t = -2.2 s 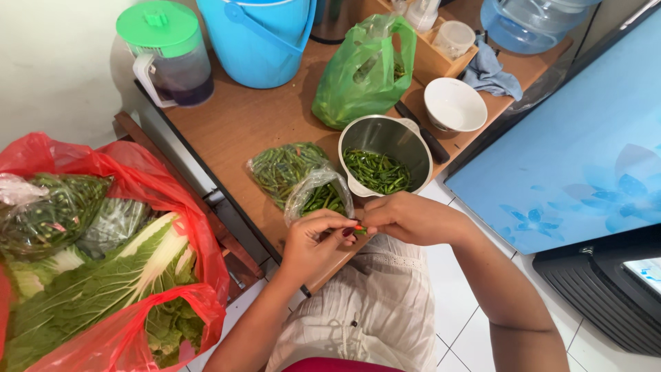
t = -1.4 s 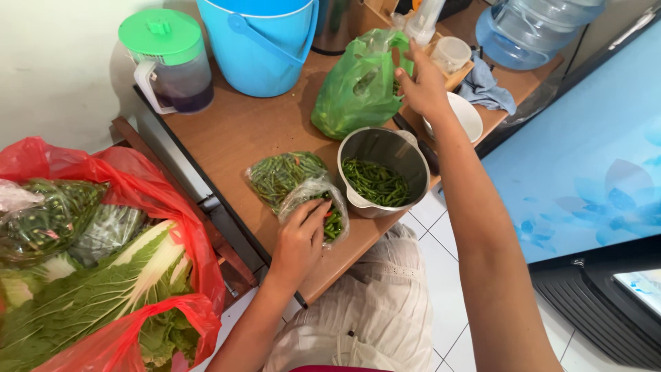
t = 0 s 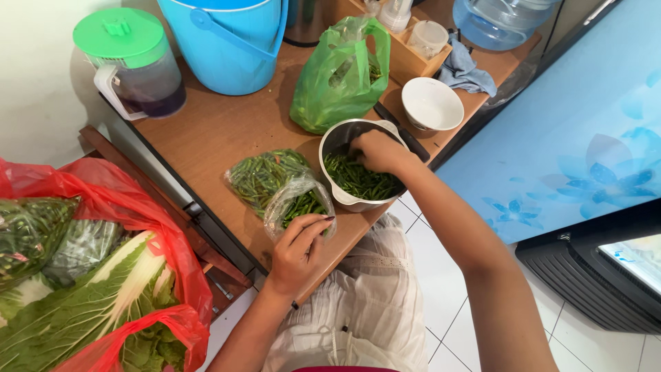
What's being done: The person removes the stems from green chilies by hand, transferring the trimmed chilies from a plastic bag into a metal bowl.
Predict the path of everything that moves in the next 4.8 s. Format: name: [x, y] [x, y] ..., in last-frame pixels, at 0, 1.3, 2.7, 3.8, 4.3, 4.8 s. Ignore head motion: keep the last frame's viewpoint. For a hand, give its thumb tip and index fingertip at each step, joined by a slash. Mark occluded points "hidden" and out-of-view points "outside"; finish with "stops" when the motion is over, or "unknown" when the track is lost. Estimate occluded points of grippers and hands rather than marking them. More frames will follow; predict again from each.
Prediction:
left hand: [319, 232]/[326, 221] [306, 229]/[305, 225] [307, 225]/[306, 211] [311, 231]/[311, 223] [294, 237]/[293, 230] [282, 233]/[278, 223]
right hand: [361, 162]/[351, 157] [323, 237]/[324, 226] [382, 74]/[384, 71] [349, 160]/[345, 151] [350, 144]/[347, 141] [325, 167]/[318, 157]

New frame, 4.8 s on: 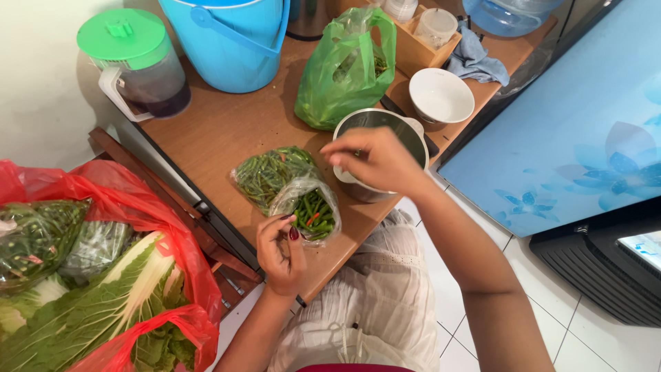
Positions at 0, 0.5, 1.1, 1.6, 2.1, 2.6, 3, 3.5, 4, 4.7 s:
green chili: hidden hidden [371, 202] [353, 236] [346, 234] [403, 137] hidden hidden hidden hidden
left hand: [292, 229]/[288, 219] [297, 230]/[293, 219] [323, 237]/[326, 227] [339, 239]/[342, 235] [333, 240]/[336, 235] [310, 231]/[317, 220] [305, 235]/[313, 219] [296, 225]/[286, 197] [302, 235]/[296, 215] [308, 240]/[317, 233]
right hand: [334, 162]/[327, 152] [354, 159]/[349, 149] [384, 196]/[381, 193] [366, 230]/[361, 230] [361, 227]/[356, 227] [415, 138]/[416, 136] [379, 56]/[376, 47] [325, 212]/[324, 203] [364, 146]/[359, 139] [361, 154]/[361, 150]

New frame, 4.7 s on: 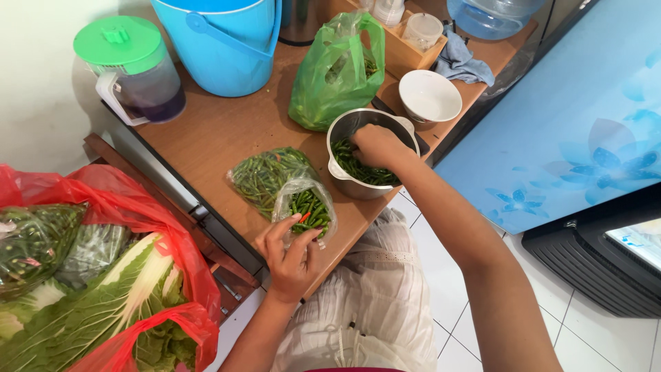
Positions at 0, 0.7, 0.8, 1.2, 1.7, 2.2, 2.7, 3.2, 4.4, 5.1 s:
green chili: hidden [357, 164] [346, 196] [351, 228] [351, 230] [350, 231] hidden hidden hidden hidden
left hand: [308, 238]/[316, 231] [320, 234]/[314, 214] [339, 235]/[317, 199] [345, 232]/[350, 214] [349, 231]/[354, 221] [344, 229]/[349, 223] [307, 213]/[311, 201] [321, 217]/[324, 207] [322, 231]/[326, 220] [321, 231]/[326, 220]
right hand: [358, 154]/[357, 151] [373, 165]/[376, 163] [365, 193]/[368, 191] [364, 233]/[363, 228] [361, 238]/[368, 234] [362, 234]/[364, 238] [368, 218]/[365, 223] [406, 109]/[407, 121] [363, 155]/[384, 137] [360, 155]/[375, 148]

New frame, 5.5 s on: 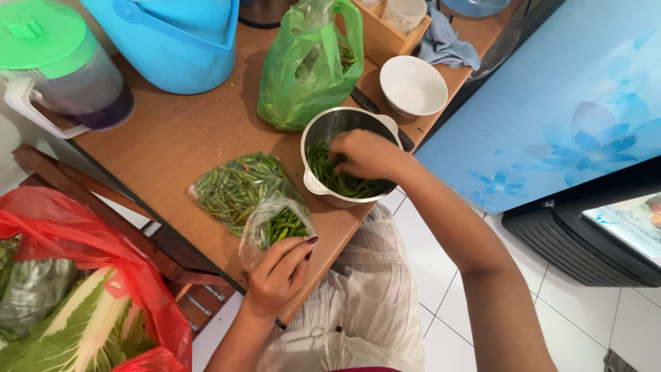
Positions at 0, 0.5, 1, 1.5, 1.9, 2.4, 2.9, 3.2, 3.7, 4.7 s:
small bunch of green chilies: hidden hidden [356, 145] [362, 128] [326, 224] [342, 229] [332, 242] [346, 235] [330, 242] [326, 238]
left hand: [304, 250]/[309, 240] [303, 250]/[309, 239] [304, 252]/[310, 243] [302, 250]/[309, 240] [322, 249]/[319, 239] [312, 248]/[310, 242] [314, 253]/[311, 243] [300, 244]/[313, 239] [313, 246]/[323, 245] [311, 262]/[309, 255]
right hand: [338, 174]/[336, 163] [349, 169]/[323, 161] [359, 153]/[356, 143] [356, 135]/[350, 139] [320, 227]/[315, 229] [334, 234]/[323, 231] [325, 245]/[315, 243] [337, 237]/[327, 237] [326, 252]/[320, 244] [325, 234]/[319, 236]

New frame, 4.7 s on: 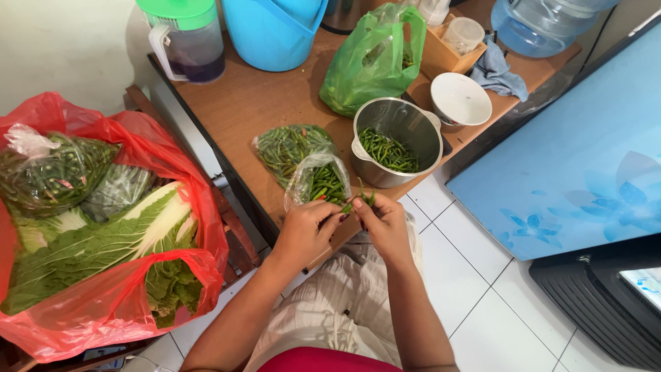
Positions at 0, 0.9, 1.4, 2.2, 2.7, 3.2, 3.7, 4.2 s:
small bunch of green chilies: [358, 204] [356, 213] [342, 213] [352, 213] [351, 210] hidden hidden hidden
left hand: [342, 218]/[341, 212] [354, 210]/[357, 217] [341, 191]/[354, 198] [345, 200]/[358, 207] [343, 198]/[357, 203] [341, 204]/[348, 204] [326, 207]/[332, 169] [341, 228]/[349, 187]
right hand: [357, 202]/[351, 204] [347, 223]/[346, 227] [350, 223]/[346, 233] [361, 214]/[346, 199] [357, 214]/[353, 227] [360, 202]/[350, 211] [360, 212]/[361, 222] [356, 208]/[350, 220]

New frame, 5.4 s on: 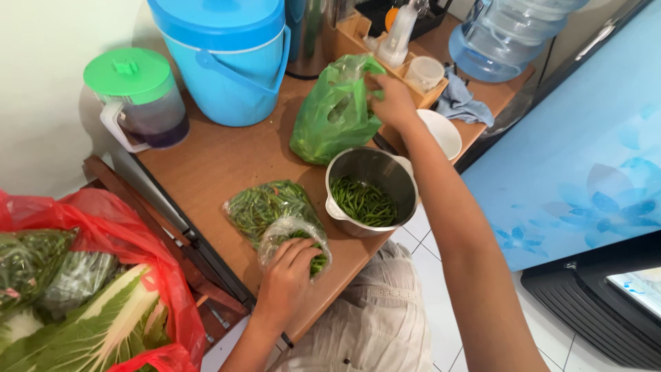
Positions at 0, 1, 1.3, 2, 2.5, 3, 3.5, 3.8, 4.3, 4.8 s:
clear plastic bag of green chilies: [276, 221] [283, 233] [283, 233] [279, 237] stops
green chili: hidden hidden hidden hidden [339, 281] [328, 293] hidden hidden hidden hidden
left hand: [307, 261]/[316, 250] [283, 267]/[288, 217] [301, 271]/[300, 244] [290, 275]/[295, 267] [340, 285]/[327, 252] [324, 292]/[320, 287] [311, 286]/[319, 276] [310, 265]/[316, 244] [319, 276]/[322, 266] [321, 281]/[325, 271]
right hand: [370, 97]/[368, 77] [331, 238]/[318, 207] [373, 188]/[365, 177] [371, 181]/[367, 176] [350, 284]/[341, 277] [341, 303]/[344, 295] [384, 227]/[378, 236] [375, 170]/[363, 172] [336, 179]/[339, 171] [340, 177]/[342, 172]

